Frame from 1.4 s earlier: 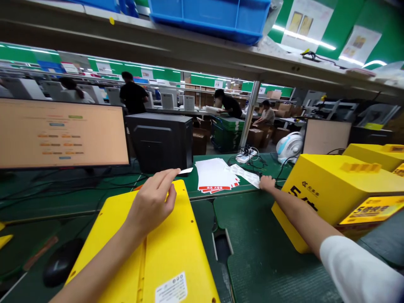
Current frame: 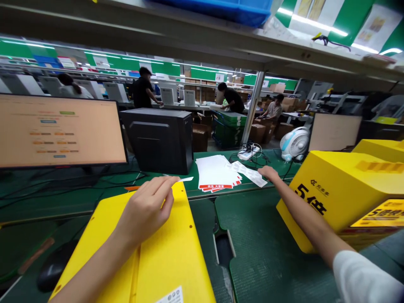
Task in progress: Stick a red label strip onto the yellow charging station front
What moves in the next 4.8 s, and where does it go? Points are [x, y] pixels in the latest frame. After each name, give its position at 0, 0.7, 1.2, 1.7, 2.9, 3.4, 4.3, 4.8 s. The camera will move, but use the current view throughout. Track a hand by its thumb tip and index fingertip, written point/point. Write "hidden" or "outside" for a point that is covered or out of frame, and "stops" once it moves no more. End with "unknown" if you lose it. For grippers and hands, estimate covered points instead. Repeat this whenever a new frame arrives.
red label strip: [184, 180] [186, 180] [188, 188] [188, 180] [191, 184] stops
black power cable: [268, 175] [266, 167] [264, 176] [258, 175] [254, 196] [249, 188] [248, 195] [268, 220]
left hand: [172, 191]/[180, 181] [173, 192]/[182, 183] [174, 195]/[184, 188] [175, 192]/[184, 181] [178, 195]/[188, 185] [180, 193]/[189, 182] [180, 198]/[190, 185] [182, 197]/[188, 184]
right hand: [258, 171]/[263, 173] [264, 164]/[267, 169] [264, 179]/[268, 177] [252, 176]/[256, 176] [263, 188]/[267, 187] [263, 186]/[268, 186] [257, 196]/[261, 195] [276, 289]/[261, 284]

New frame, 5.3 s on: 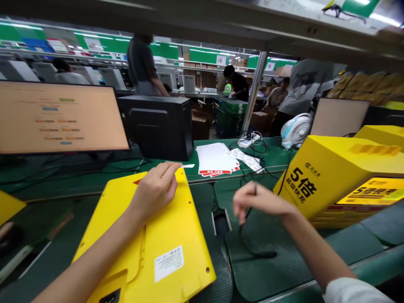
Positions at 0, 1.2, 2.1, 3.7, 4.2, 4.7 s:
yellow charging station: [148, 236] [148, 236] [148, 236] [148, 236] [148, 236] [158, 264]
red label strip: [186, 167] [165, 156] [154, 148] [124, 205] [214, 167] [256, 148]
black power cable: [243, 231] [225, 170] [162, 192] [257, 196] stops
left hand: [174, 175]/[182, 166] [152, 171]/[161, 156] [142, 167]/[149, 147] [111, 240]/[136, 217] outside outside
right hand: [237, 206]/[237, 220] [220, 224]/[219, 228] outside [143, 209]/[120, 199] unknown

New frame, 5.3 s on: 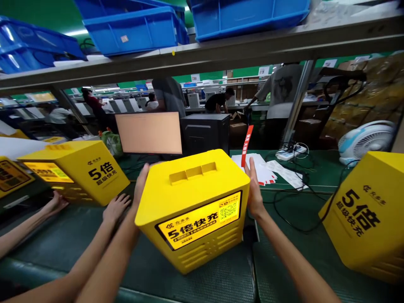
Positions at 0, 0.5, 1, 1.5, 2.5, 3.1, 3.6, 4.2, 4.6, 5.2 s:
yellow charging station: [194, 210] [206, 218] [217, 226] [216, 221] stops
red label strip: [246, 146] [245, 157] [244, 167] [214, 203] [209, 191] [209, 193] [209, 198] stops

